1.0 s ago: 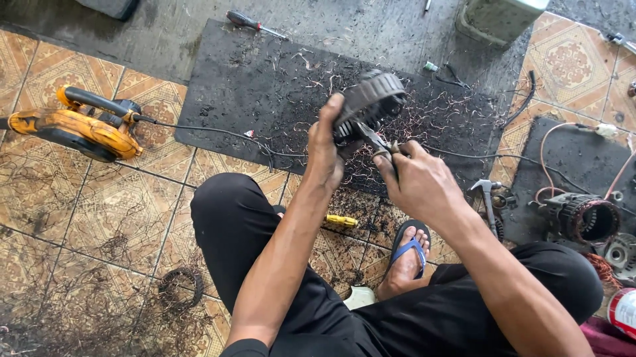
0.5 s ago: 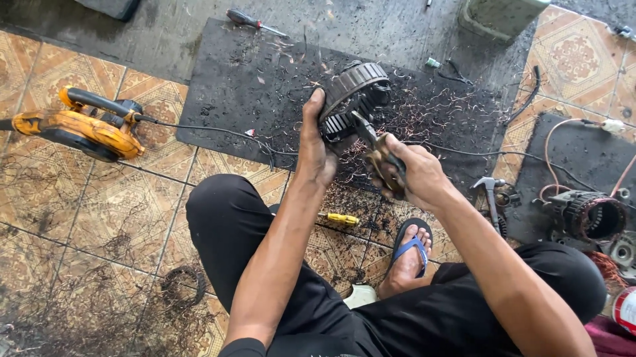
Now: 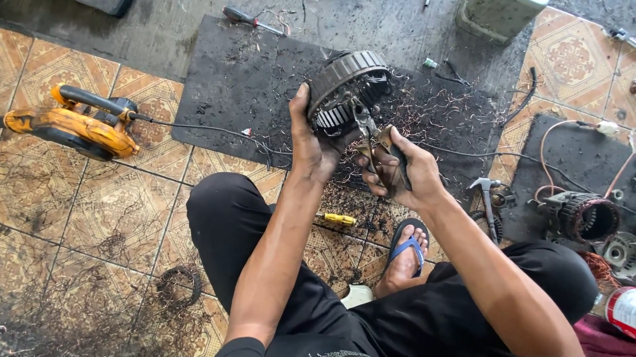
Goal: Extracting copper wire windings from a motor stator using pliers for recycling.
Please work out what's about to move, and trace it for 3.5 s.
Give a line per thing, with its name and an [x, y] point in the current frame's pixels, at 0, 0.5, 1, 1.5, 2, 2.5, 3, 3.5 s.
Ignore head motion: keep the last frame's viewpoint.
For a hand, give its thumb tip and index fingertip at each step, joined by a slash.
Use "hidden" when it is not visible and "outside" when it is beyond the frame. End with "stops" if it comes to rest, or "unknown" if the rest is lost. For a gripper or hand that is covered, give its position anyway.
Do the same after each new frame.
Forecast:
round metal motor stator: [348, 91] [353, 101] [363, 109] [368, 106] [357, 105] [371, 109] [363, 109] [376, 114]
dark-handled pliers: [376, 142] [370, 142] [371, 153] [370, 145] [364, 144] [378, 156] [375, 154] [374, 151]
left hand: [299, 83]/[335, 88] [313, 90]/[331, 92] [325, 98]/[347, 107] [336, 102]/[353, 103] [318, 90]/[338, 99] [338, 105]/[355, 110] [326, 104]/[346, 105] [340, 110]/[358, 111]
right hand: [393, 127]/[396, 165] [372, 150]/[374, 182] [392, 133]/[395, 161] [364, 148]/[367, 173] [367, 165]/[371, 180] [391, 132]/[391, 164] [392, 133]/[387, 158] [365, 157]/[373, 167]

